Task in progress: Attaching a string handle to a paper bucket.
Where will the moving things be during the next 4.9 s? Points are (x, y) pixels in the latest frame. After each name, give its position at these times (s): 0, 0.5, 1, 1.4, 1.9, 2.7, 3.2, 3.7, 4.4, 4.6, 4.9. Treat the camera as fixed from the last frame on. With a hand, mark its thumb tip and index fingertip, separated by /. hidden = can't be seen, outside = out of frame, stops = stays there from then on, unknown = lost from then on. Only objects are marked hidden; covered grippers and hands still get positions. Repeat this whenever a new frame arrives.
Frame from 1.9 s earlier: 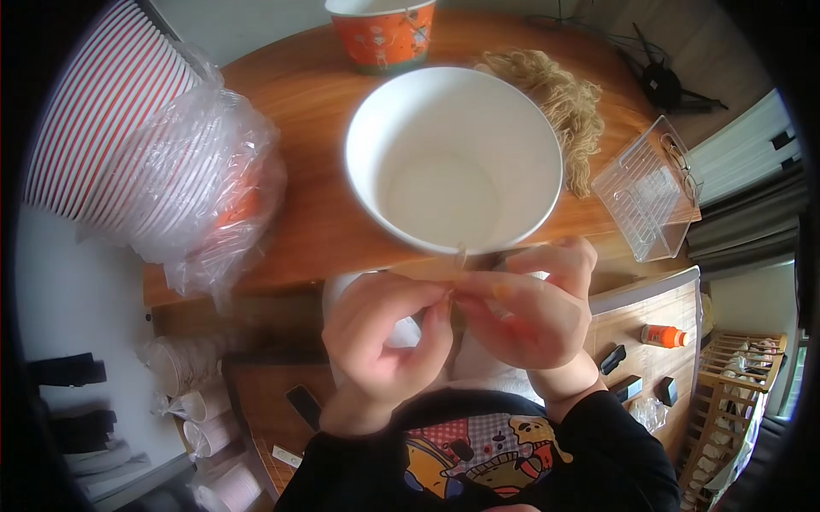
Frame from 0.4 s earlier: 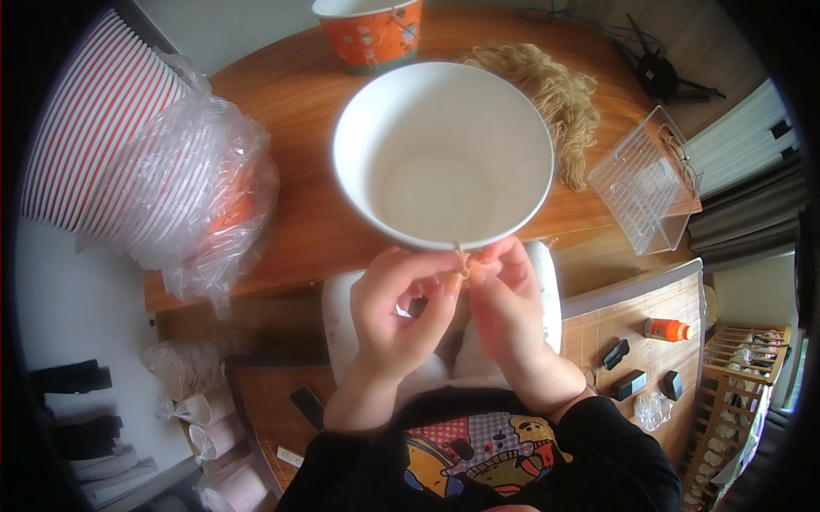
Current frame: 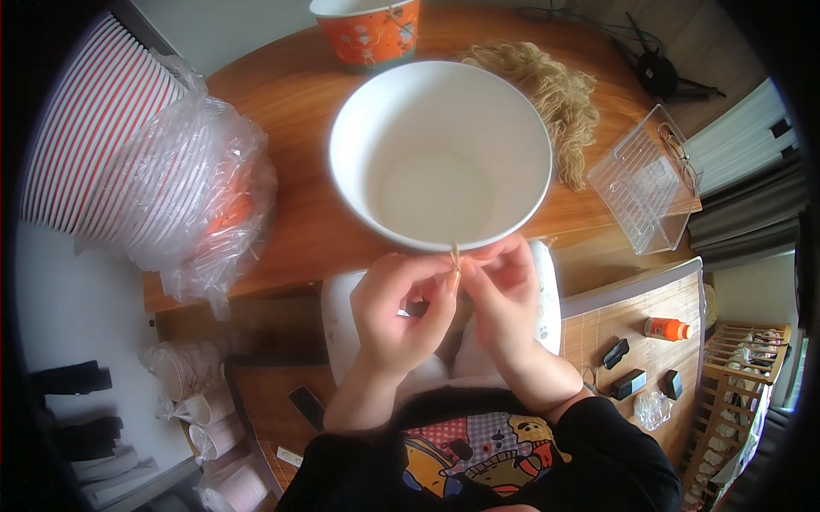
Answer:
piece of twine string: (456, 261) (456, 260) (455, 260) (457, 266) (457, 269) (457, 270) (456, 270) (458, 277) stops
left hand: (447, 277)/(444, 267) (457, 271)/(448, 259) (454, 272)/(450, 260) (453, 283)/(454, 277) (451, 280)/(450, 278) (454, 283)/(448, 287) (447, 282)/(444, 281) (450, 294)/(448, 291) stops
right hand: (467, 268)/(486, 254) (462, 272)/(482, 255) (462, 274)/(485, 256) (460, 304)/(482, 283) (462, 312)/(505, 293) (466, 303)/(508, 290) (465, 307)/(513, 293) (476, 312)/(522, 302) stops

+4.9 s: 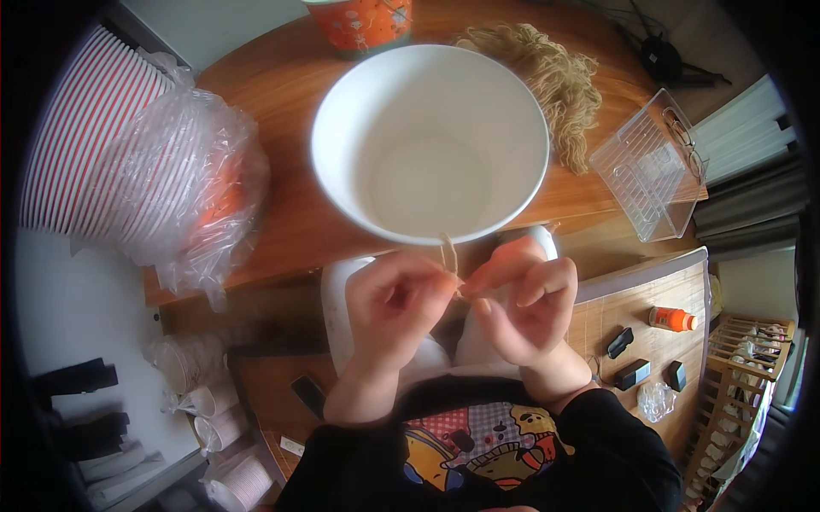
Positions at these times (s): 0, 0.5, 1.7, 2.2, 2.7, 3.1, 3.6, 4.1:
piece of twine string: (454, 264) (453, 263) (456, 264) (455, 264) (476, 298) (479, 302) (468, 292) (464, 289)
left hand: (447, 280)/(443, 275) (447, 276)/(442, 272) (449, 292)/(458, 278) (466, 292)/(473, 283) (456, 270)/(473, 263) (444, 260)/(472, 251) (442, 246)/(469, 241) (412, 265)/(390, 243)
right hand: (472, 295)/(524, 292) (467, 291)/(524, 289) (455, 314)/(458, 296) (460, 318)/(466, 310) (473, 340)/(481, 338) (482, 359)/(488, 351) (475, 352)/(475, 351) (489, 360)/(485, 340)

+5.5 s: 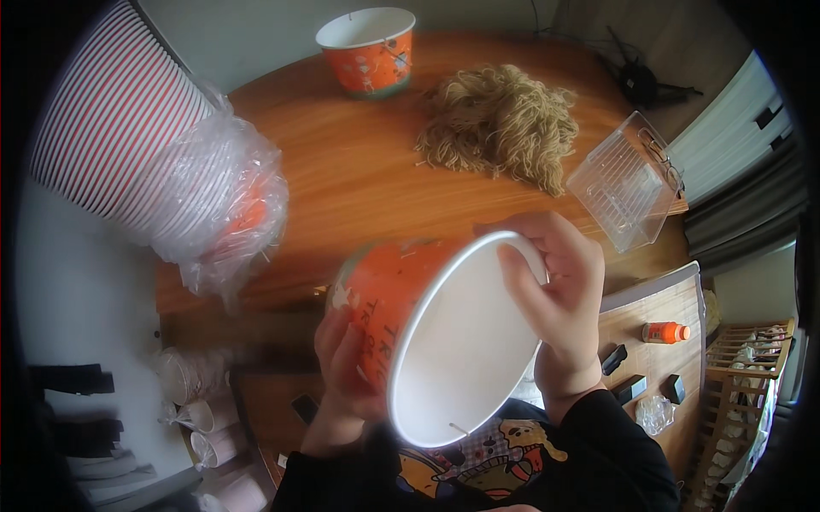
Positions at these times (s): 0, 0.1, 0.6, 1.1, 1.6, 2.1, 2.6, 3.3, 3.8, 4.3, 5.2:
orange paper bucket with white inside: (433, 333) (436, 332) (444, 332) (454, 322) (449, 310) (452, 305) (434, 270) (464, 366) (472, 267) (490, 199) (473, 193)
piece of twine string: (459, 430) (462, 428) (477, 424) (484, 416) (456, 412) (458, 402) (468, 365) (521, 345) (518, 258) (512, 206) (513, 215)
left hand: (409, 369)/(358, 318) (423, 379)/(369, 326) (446, 396)/(414, 417) (440, 386)/(409, 362) (452, 321)/(403, 252) (410, 338)/(368, 259) (422, 336)/(367, 307) (431, 293)/(370, 222) (329, 319)/(317, 261) (459, 400)/(480, 384) (431, 330)/(468, 356)
right hand: (506, 255)/(501, 237) (506, 253)/(504, 235) (519, 244)/(513, 225) (521, 250)/(513, 231) (619, 209)/(572, 175) (655, 175)/(656, 169) (433, 422)/(420, 402) (600, 314)/(576, 325) (610, 339)/(582, 343) (508, 349)/(519, 345) (553, 346)/(543, 338)

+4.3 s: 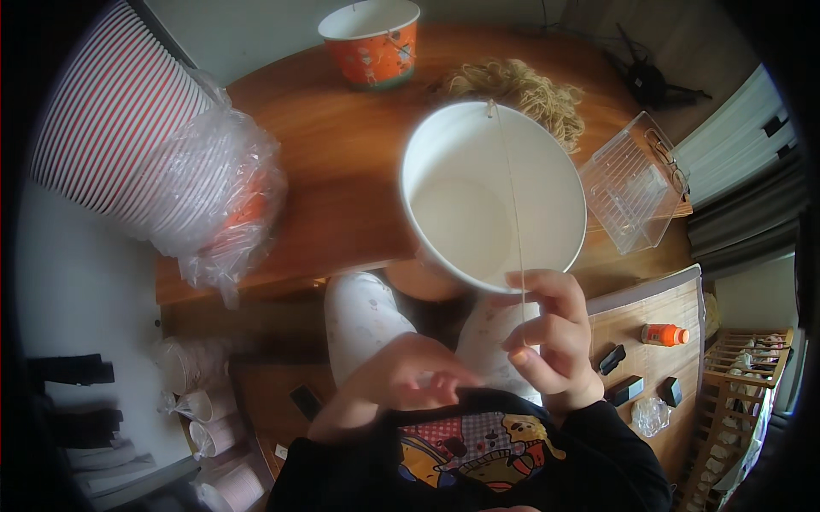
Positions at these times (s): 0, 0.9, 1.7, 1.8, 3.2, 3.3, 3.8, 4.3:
orange paper bucket with white inside: (491, 198) (473, 191) stops
left hand: (455, 399)/(475, 384) (427, 329)/(465, 357) (495, 342)/(493, 333) (496, 343)/(494, 332) (473, 291)/(465, 298) (476, 290)/(468, 295) (475, 284)/(474, 281) (469, 294)/(466, 286)
right hand: (505, 352)/(517, 347) (550, 350)/(541, 341) (488, 344)/(521, 314) (491, 344)/(526, 313) (507, 342)/(536, 311) (508, 340)/(537, 313) (507, 295)/(485, 269) (510, 312)/(504, 291)

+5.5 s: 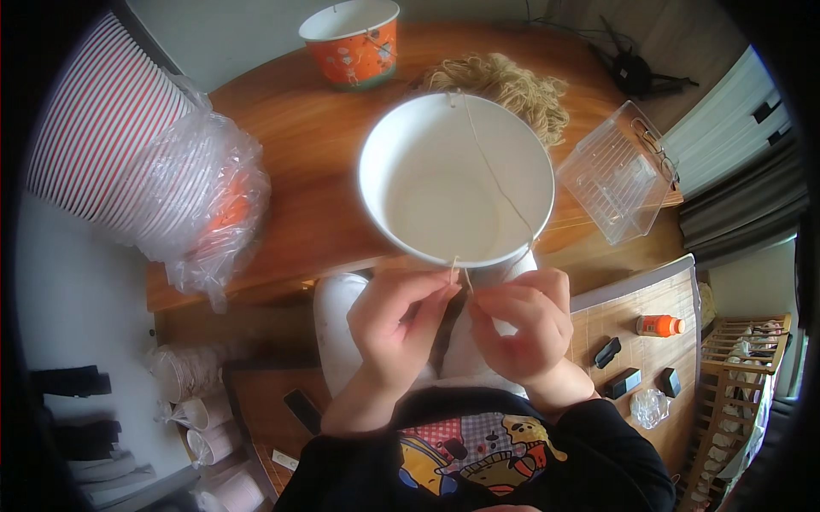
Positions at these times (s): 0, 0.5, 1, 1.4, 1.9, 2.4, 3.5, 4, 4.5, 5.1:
left hand: (440, 282)/(444, 271) (456, 285)/(456, 276) (453, 294)/(450, 273) (457, 298)/(454, 277) (446, 283)/(441, 270) (443, 282)/(445, 273) (437, 297)/(440, 284) (433, 292)/(447, 273) (439, 295)/(445, 284) (441, 297)/(439, 287)
right hand: (477, 307)/(487, 294) (486, 304)/(500, 289) (478, 301)/(482, 284) (478, 299)/(479, 286) (474, 291)/(475, 272) (473, 283)/(468, 267) (466, 298)/(487, 292) (466, 294)/(507, 304) (469, 295)/(509, 312) (470, 295)/(507, 320)

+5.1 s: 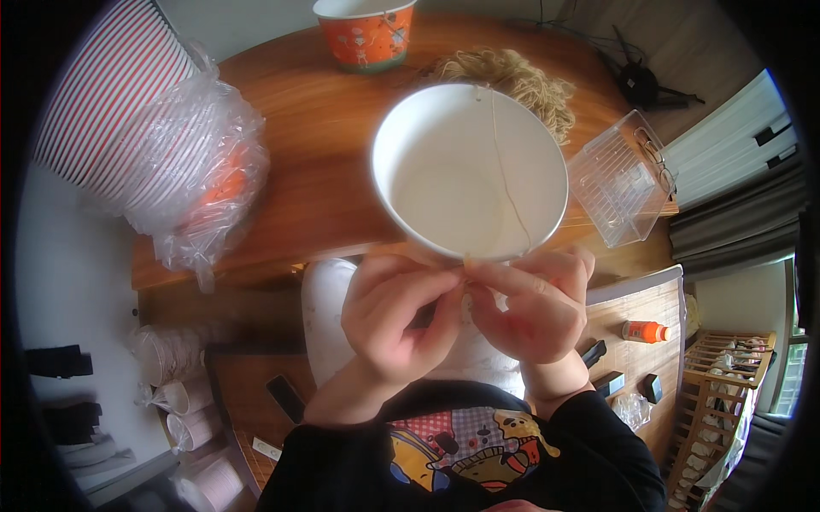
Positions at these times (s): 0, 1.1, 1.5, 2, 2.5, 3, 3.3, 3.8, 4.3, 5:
left hand: (445, 285)/(446, 275) (447, 284)/(452, 278) (449, 283)/(458, 277) (453, 282)/(456, 272) (465, 277)/(459, 264) (462, 273)/(456, 263) (459, 271)/(454, 263) (467, 275)/(470, 263) stops
right hand: (475, 285)/(513, 312) (478, 290)/(481, 268) (483, 287)/(487, 272) (489, 285)/(534, 301) (483, 286)/(535, 287) (478, 276)/(527, 276) (481, 276)/(531, 271) (482, 290)/(531, 283) (485, 292)/(528, 277) (482, 294)/(535, 294)

